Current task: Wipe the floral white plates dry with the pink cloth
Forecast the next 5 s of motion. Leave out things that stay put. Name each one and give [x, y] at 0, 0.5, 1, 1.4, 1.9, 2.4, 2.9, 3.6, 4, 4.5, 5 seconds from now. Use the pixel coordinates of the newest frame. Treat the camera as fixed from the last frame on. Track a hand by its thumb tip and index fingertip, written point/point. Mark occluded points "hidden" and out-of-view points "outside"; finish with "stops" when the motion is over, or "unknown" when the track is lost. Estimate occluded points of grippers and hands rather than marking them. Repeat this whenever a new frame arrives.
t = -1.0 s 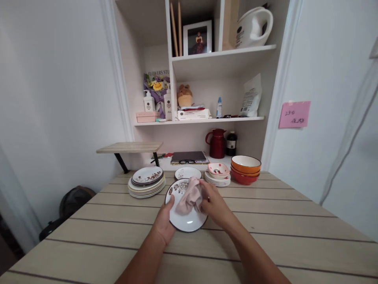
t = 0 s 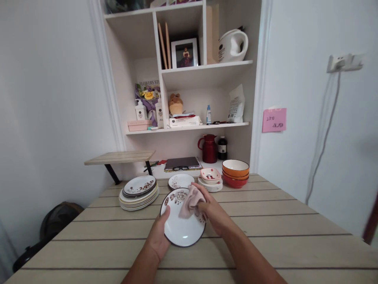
white floral plate with dark rim: [183, 217] [185, 217] [179, 210] [176, 208] [189, 202] [186, 218] [185, 219] [180, 211] [172, 204] [169, 202] [187, 197]
pink cloth: [193, 203] [194, 202] [192, 198] [190, 201] [201, 190] [189, 205] [189, 204] [192, 195] [189, 195] [185, 203] [202, 188]
left hand: [172, 207]/[179, 202] [173, 208]/[178, 200] [168, 206]/[172, 195] [165, 205]/[170, 195] [174, 207]/[178, 198] [176, 207]/[180, 201] [175, 207]/[178, 200] [166, 201]/[170, 195] [159, 200]/[161, 193] [160, 202]/[161, 195] [181, 211]/[181, 199]
right hand: [199, 209]/[193, 185] [192, 200]/[190, 192] [193, 196]/[191, 188] [191, 200]/[190, 195] [203, 196]/[196, 182] [198, 210]/[183, 197] [193, 208]/[183, 196] [191, 200]/[187, 187] [187, 198]/[186, 186] [179, 203]/[181, 193] [200, 192]/[200, 177]

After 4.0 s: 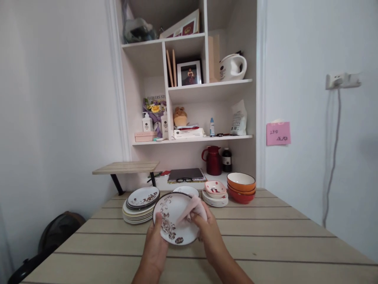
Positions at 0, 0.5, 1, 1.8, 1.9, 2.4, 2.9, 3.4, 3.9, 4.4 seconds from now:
white floral plate with dark rim: [177, 219] [174, 216] [192, 211] [219, 199] [211, 208] [193, 244] [190, 241] [195, 241] [182, 227] [182, 215]
pink cloth: [194, 209] [190, 218] [208, 202] [234, 199] [224, 201] [196, 222] [196, 219] [198, 228] [193, 225] [191, 231]
left hand: [164, 213]/[166, 206] [164, 216]/[166, 207] [186, 226]/[186, 214] [185, 225]/[186, 222] [173, 217]/[177, 212] [182, 226]/[184, 227] [180, 225]/[183, 225] [184, 225]/[185, 222] [173, 218]/[175, 214] [173, 216]/[178, 210]
right hand: [192, 212]/[191, 200] [184, 217]/[186, 207] [206, 206]/[205, 190] [228, 200]/[233, 193] [219, 203]/[221, 196] [199, 224]/[194, 212] [200, 229]/[201, 196] [199, 217]/[196, 213] [195, 213]/[197, 206] [193, 217]/[198, 208]

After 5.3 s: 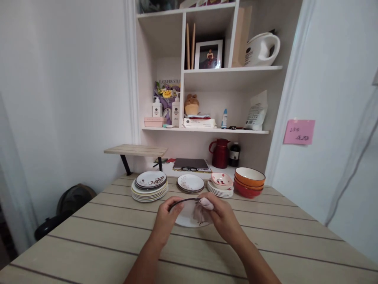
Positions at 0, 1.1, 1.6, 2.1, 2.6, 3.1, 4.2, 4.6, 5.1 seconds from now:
white floral plate with dark rim: [191, 213] [185, 209] [191, 204] [195, 217] [192, 218] [183, 210] [190, 213] [192, 214] [222, 194]
pink cloth: [203, 210] [197, 208] [202, 209] [206, 211] [203, 210] [194, 214] [196, 248] [197, 261] [197, 258]
left hand: [184, 204]/[183, 202] [171, 199]/[173, 196] [177, 198]/[180, 192] [183, 202]/[183, 194] [181, 202]/[181, 200] [172, 200]/[174, 200] unknown
right hand: [206, 207]/[199, 204] [197, 202]/[197, 193] [204, 200]/[207, 189] [205, 207]/[200, 196] [202, 203]/[199, 194] [196, 204]/[198, 197] [210, 193]/[204, 190] [201, 202]/[200, 201] [232, 194]/[232, 191]

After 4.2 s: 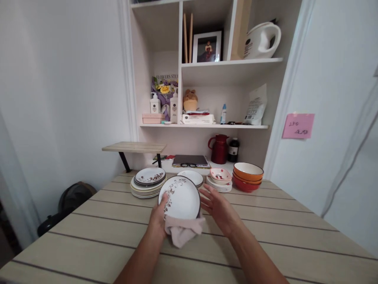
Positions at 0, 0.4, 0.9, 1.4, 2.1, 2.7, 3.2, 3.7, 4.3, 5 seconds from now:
white floral plate with dark rim: [189, 208] [191, 209] [221, 188] [212, 191] [195, 205] [198, 205] [200, 204] [198, 212] [196, 212] [200, 220]
pink cloth: [194, 241] [195, 254] [196, 250] [177, 206] [174, 214] [174, 212] [172, 207] [177, 208] [176, 204] [178, 214]
right hand: [208, 188]/[203, 185] [199, 196]/[198, 196] [230, 189]/[230, 186] [221, 188]/[221, 185] [202, 193]/[200, 192] [205, 193]/[203, 192] [207, 192]/[206, 191] [201, 197]/[199, 196] [199, 198]/[196, 197] [200, 203]/[196, 201]

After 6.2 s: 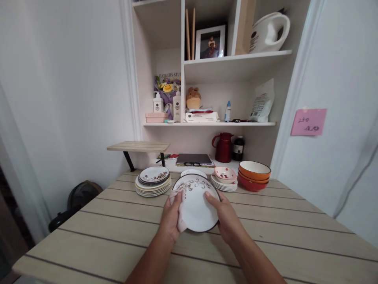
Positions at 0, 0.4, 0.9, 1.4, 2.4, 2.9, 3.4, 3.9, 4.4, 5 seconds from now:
white floral plate with dark rim: [196, 203] [189, 200] [209, 208] [211, 197] [206, 198] [213, 215] [215, 212] [212, 199] [206, 196] [214, 211]
pink cloth: [178, 209] [173, 203] [190, 196] [194, 186] [189, 199] [192, 203] [193, 202] [194, 200] [188, 200] [190, 198]
left hand: [183, 193]/[183, 190] [177, 190]/[176, 187] [200, 189]/[197, 186] [206, 180]/[203, 179] [194, 189]/[192, 186] [201, 196]/[200, 195] [202, 193]/[201, 192] [198, 190]/[197, 186] [192, 189]/[192, 185] [198, 195]/[198, 192]
right hand: [205, 193]/[203, 185] [198, 196]/[193, 185] [212, 187]/[207, 182] [221, 181]/[218, 179] [217, 199]/[214, 183] [220, 202]/[215, 187] [221, 196]/[219, 187] [226, 190]/[229, 179] [218, 191]/[219, 180] [220, 198]/[213, 195]

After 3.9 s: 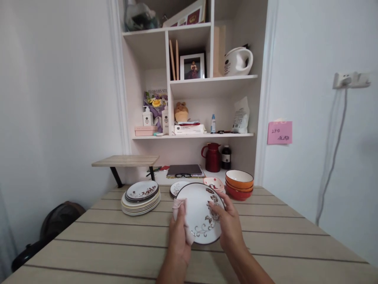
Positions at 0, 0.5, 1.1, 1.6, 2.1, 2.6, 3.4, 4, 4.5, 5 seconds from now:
white floral plate with dark rim: [199, 213] [193, 211] [201, 226] [200, 223] [200, 213] [192, 217] [199, 223] [201, 210] [197, 220] [204, 233]
pink cloth: [181, 216] [175, 216] [178, 214] [178, 212] [179, 216] [172, 214] [177, 215] [185, 221] [177, 218] [184, 220]
left hand: [185, 205]/[185, 200] [179, 204]/[180, 200] [185, 210]/[186, 206] [184, 206]/[186, 203] [183, 206]/[184, 200] [176, 205]/[178, 202] [184, 208]/[185, 205] [186, 209]/[188, 203] [181, 208]/[184, 206] [192, 214]/[193, 210]
right hand: [211, 203]/[214, 191] [204, 205]/[205, 193] [205, 212]/[200, 209] [206, 202]/[203, 200] [212, 200]/[209, 194] [200, 211]/[198, 195] [206, 203]/[202, 199] [213, 198]/[215, 193] [206, 206]/[204, 195] [206, 207]/[204, 203]

